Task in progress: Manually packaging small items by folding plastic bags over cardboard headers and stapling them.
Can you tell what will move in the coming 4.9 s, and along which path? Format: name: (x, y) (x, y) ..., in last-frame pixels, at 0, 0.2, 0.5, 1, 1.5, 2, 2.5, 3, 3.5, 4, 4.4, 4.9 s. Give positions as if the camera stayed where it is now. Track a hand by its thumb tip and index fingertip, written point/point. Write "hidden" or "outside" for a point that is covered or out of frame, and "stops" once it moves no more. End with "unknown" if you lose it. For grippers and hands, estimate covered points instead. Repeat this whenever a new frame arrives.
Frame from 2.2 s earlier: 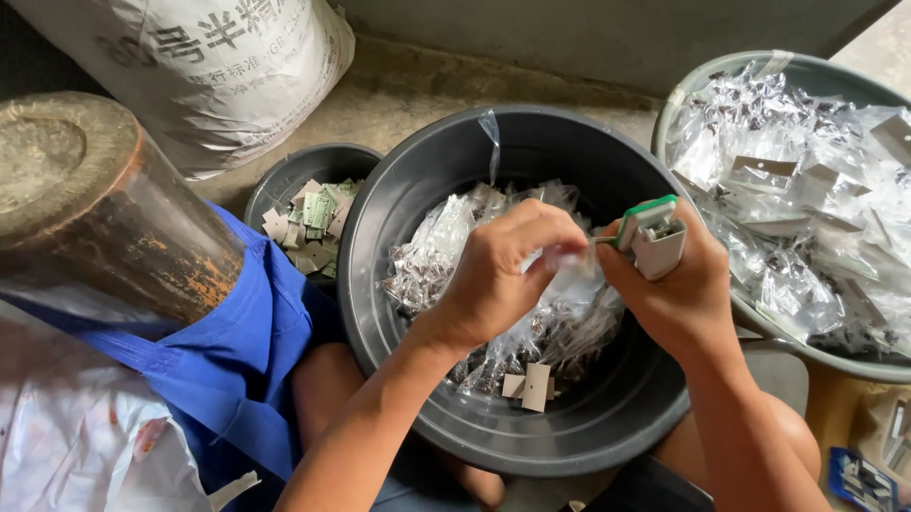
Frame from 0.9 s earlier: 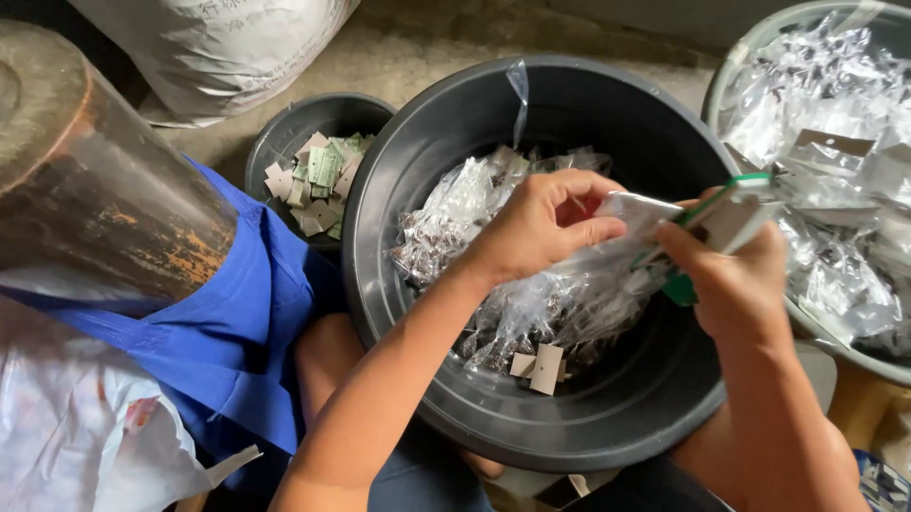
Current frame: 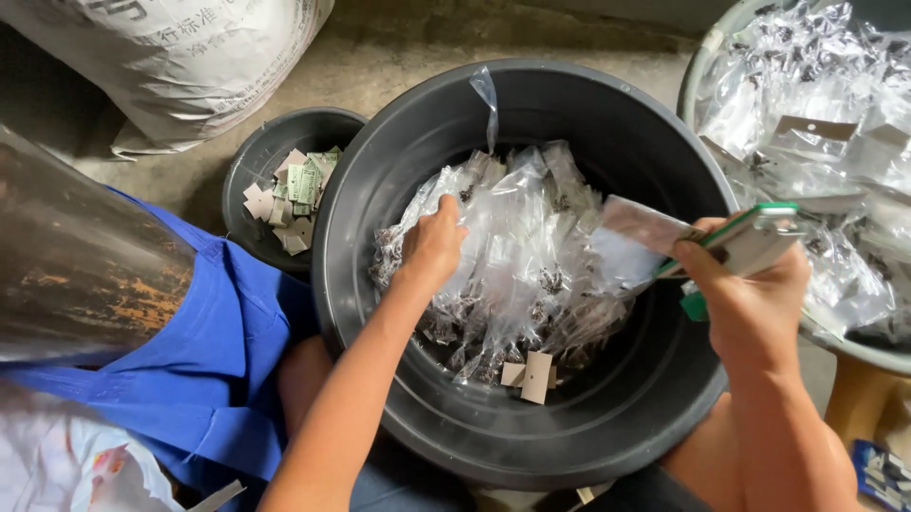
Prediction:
green and white stapler: (740, 249) (709, 266) (599, 298) (647, 296) (730, 294) (751, 299) (724, 240) (681, 231) (713, 271) (648, 291) (640, 271) (670, 298)
clear bag packet with cardboard header: (633, 249) (607, 264) (522, 305) (551, 304) (646, 342) (634, 333) (633, 321) (617, 314) (579, 303) (579, 286) (570, 281) (584, 313)
small clear plastic bag: (448, 228) (469, 227) (500, 226) (568, 256) hidden hidden hidden hidden hidden hidden hidden hidden
left hand: (460, 232)/(452, 226) (459, 247)/(450, 221) (493, 242)/(478, 210) (580, 309)/(569, 243) (669, 367)/(673, 331) (644, 314)/(627, 291) (648, 303)/(646, 296) (625, 304)/(611, 293) (575, 283)/(542, 263) (629, 329)/(553, 229) (544, 275)/(548, 253) (591, 302)/(605, 262)
right hand: (684, 243)/(699, 234) (644, 265)/(664, 255) (553, 302)/(575, 287) (582, 294)/(623, 283) (660, 310)/(676, 303) (680, 300)/(703, 300) (705, 200)/(718, 255) (675, 196)/(668, 232) (661, 260)/(674, 260) (608, 290)/(633, 276) (618, 284)/(640, 264) (613, 303)/(633, 296)

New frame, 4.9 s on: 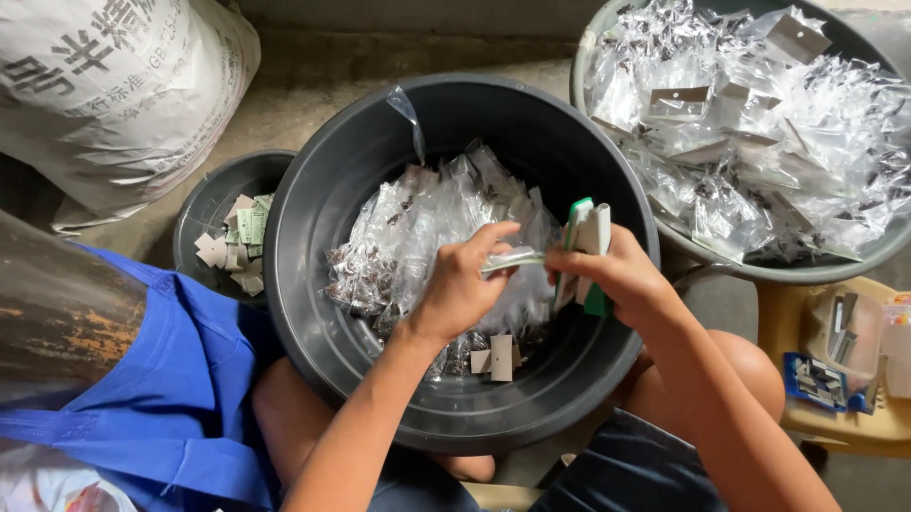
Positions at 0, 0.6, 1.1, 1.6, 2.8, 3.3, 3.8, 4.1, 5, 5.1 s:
green and white stapler: (585, 249) (642, 220) (736, 186) (800, 163) (662, 216) (642, 229) (628, 236) (522, 319) (563, 265) (574, 253)
large black basin of bags: (461, 263) (461, 263) (452, 265) (446, 266) (454, 224) (461, 235) (483, 275) stops
clear bag packet with cardboard header: (518, 277) (561, 290) outside hidden hidden hidden hidden hidden hidden hidden
cardboard header card: hidden hidden hidden hidden hidden hidden (524, 365) (524, 365) (525, 287) (535, 272)
left hand: (522, 266)/(523, 228) (515, 414)/(512, 350) unknown
right hand: (540, 263)/(557, 255) (606, 251)/(618, 231) outside (804, 157)/(822, 160) (631, 230)/(663, 230) (627, 252)/(657, 237) (614, 257)/(640, 244) (536, 338)/(536, 314) (542, 289)/(553, 270) (553, 272)/(566, 254)

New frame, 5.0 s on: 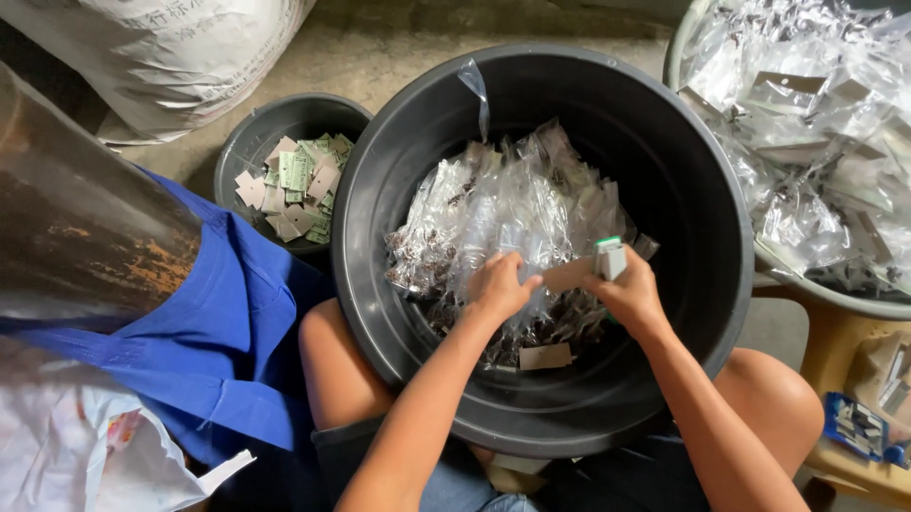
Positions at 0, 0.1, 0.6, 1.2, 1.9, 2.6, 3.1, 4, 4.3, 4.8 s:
green and white stapler: (609, 259) (624, 248) (616, 233) (639, 232) (668, 226) (663, 241) (704, 220) (750, 217) (744, 246) (677, 247)
cardboard header card: (568, 274) (581, 262) (577, 253) (583, 230) (579, 204) (581, 233) (566, 251) (673, 200) (668, 227) (610, 245)
small clear plastic bag: (505, 249) (516, 247) (517, 253) (567, 225) (587, 201) (580, 274) (584, 272) (651, 237) (632, 264) (605, 281)
small clear plastic bag: hidden hidden hidden hidden hidden hidden hidden hidden (510, 259) (522, 205)
left hand: (535, 280)/(522, 274) (533, 274)/(525, 271) (508, 236)/(503, 229) (538, 244)/(548, 232) (577, 271)/(557, 231) (587, 266)/(606, 241) (566, 260)/(561, 245) (523, 230)/(504, 247) (497, 260)/(504, 276) (516, 194)/(522, 188)
right hand: (583, 280)/(598, 261) (598, 264)/(614, 248) (592, 246)/(602, 234) (585, 242)/(604, 221) (599, 223)/(632, 219) (596, 251)/(631, 231) (686, 191)/(699, 163) (691, 210)/(722, 206) (687, 235)/(687, 235) (624, 248)/(644, 241)

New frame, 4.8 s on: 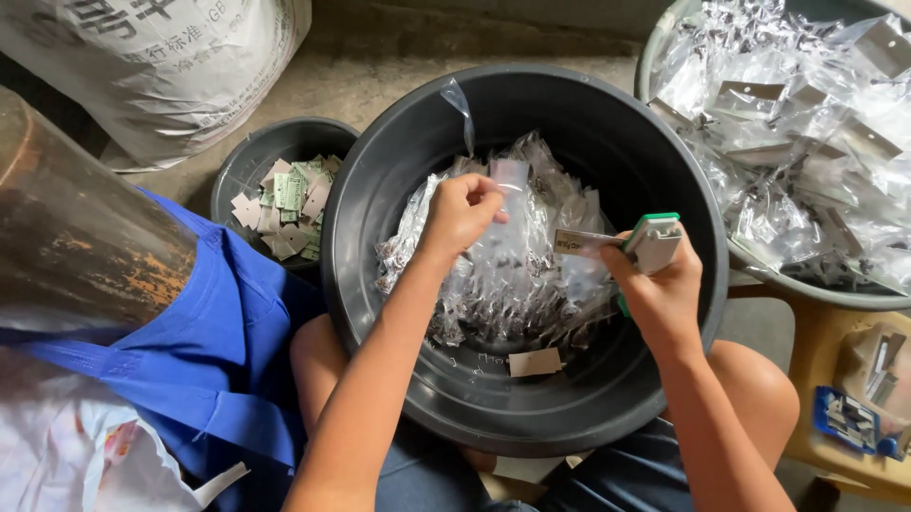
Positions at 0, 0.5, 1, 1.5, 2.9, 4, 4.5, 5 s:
green and white stapler: (652, 246) (655, 231) (638, 229) (637, 228) (580, 239) (649, 337) (543, 305) (558, 307)
cardboard header card: (587, 245) (586, 220) (557, 225) (558, 224) (543, 286) hidden hidden hidden
small clear plastic bag: (587, 282) (576, 255) hidden hidden hidden hidden hidden hidden
small clear plastic bag: (505, 213) (519, 182) (519, 234) (537, 271) hidden hidden hidden hidden
strip of staples: hidden hidden hidden hidden hidden hidden (843, 389) (882, 396)
left hand: (499, 202)/(505, 197) (513, 166)/(511, 138) (540, 232)/(520, 190) (539, 235)/(548, 224) (559, 299)/(548, 285) (624, 290)/(623, 284) (554, 272)/(557, 279) (578, 273)/(570, 304)
right hand: (603, 249)/(621, 242) (604, 228)/(622, 225) (570, 225)/(592, 228) (572, 222)/(595, 211) (567, 211)/(572, 234) (719, 373)/(683, 350) (842, 384)/(853, 387) (899, 385)/(910, 398)

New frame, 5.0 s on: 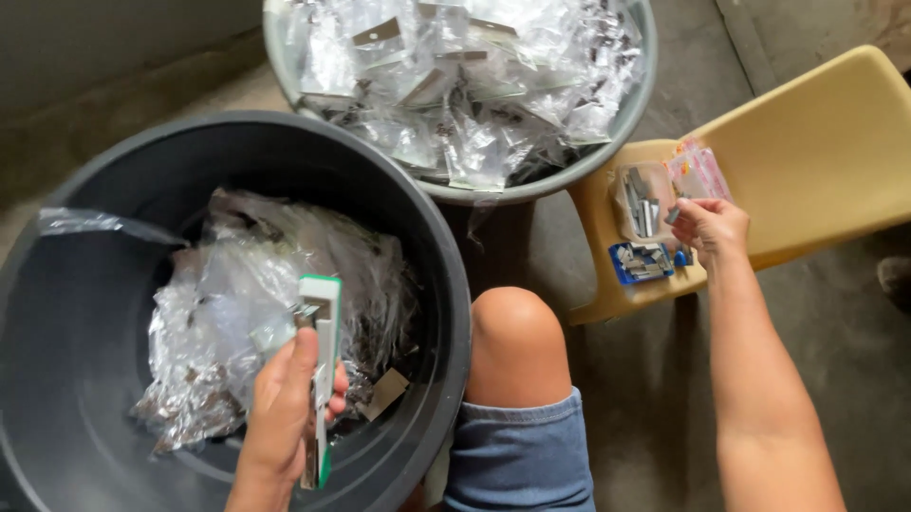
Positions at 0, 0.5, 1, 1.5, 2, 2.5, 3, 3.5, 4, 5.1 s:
green and white stapler: (316, 377) (360, 392) (362, 459) (358, 476) (361, 477) (365, 483) (356, 305) (403, 281) (398, 297) (315, 280)
cardboard header card: hidden (278, 326) (278, 326) (278, 326) (278, 326) (278, 326) (278, 326) (322, 300) (322, 301) (207, 361)
strip of staples: (673, 215) (475, 275) (362, 407) (368, 426) (362, 436) hidden hidden hidden hidden hidden
left hand: (311, 333)/(336, 357) (367, 367)/(364, 337) (379, 437)/(391, 359) (368, 456)/(398, 371) (372, 455)/(397, 370) (376, 451)/(402, 376) (314, 336)/(295, 291) (314, 313)/(302, 295) (311, 308)/(303, 307) (157, 402)/(115, 361)
right hand: (678, 198)/(690, 203) (490, 291)/(488, 279) (381, 410)/(380, 419) (392, 424)/(381, 425) (378, 434)/(375, 429) (396, 426)/(377, 421) (382, 310)/(362, 314) (402, 287)/(388, 279) (393, 288)/(373, 261) (281, 314)/(284, 279)

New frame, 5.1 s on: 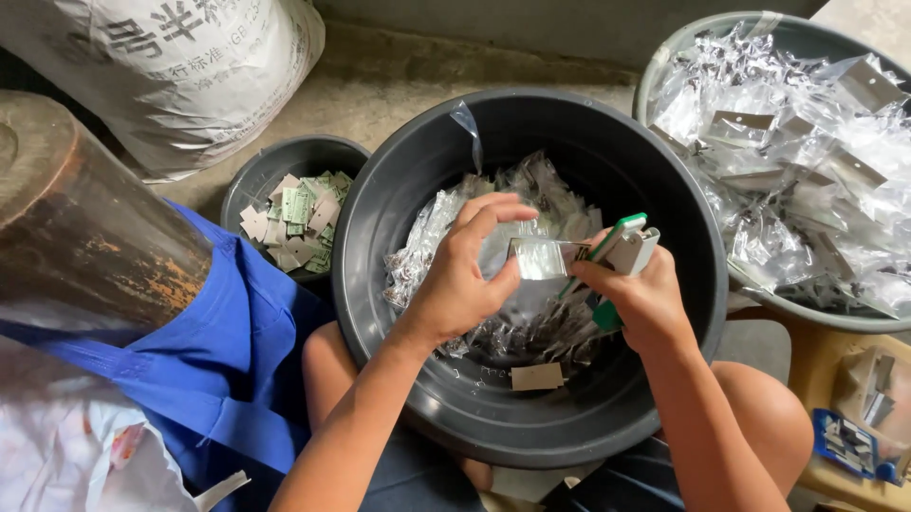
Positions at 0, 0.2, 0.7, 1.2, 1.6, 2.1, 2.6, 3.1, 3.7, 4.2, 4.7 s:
green and white stapler: (618, 256) (638, 263) (626, 276) (666, 256) (596, 244) (631, 255) (708, 248) (649, 255) (652, 239) (649, 237) (615, 202)
cardboard header card: (549, 259) (564, 254) (552, 268) (550, 264) (549, 292) (574, 254) (641, 225) (579, 249) (556, 232) (577, 238) (553, 259)
small clear plastic bag: hidden hidden hidden hidden hidden hidden (453, 260) (485, 217) (575, 227) (559, 280) (562, 300)
left hand: (518, 262)/(536, 220) (544, 271)/(563, 246) (540, 273)/(524, 258) (547, 276)/(525, 272) (569, 301)/(549, 289) (561, 265)/(554, 245) (474, 277)/(462, 275) (490, 231)/(478, 220) (597, 244)/(579, 166) (574, 258)/(593, 245) (573, 272)/(566, 250)
right hand: (573, 263)/(590, 241) (584, 270)/(608, 252) (572, 282)/(594, 263) (660, 231)/(662, 220) (586, 214)/(582, 238) (589, 269)/(607, 245) (671, 244)/(683, 235) (602, 266)/(618, 254) (584, 246)/(610, 235) (581, 244)/(616, 247) (596, 172)/(598, 209)

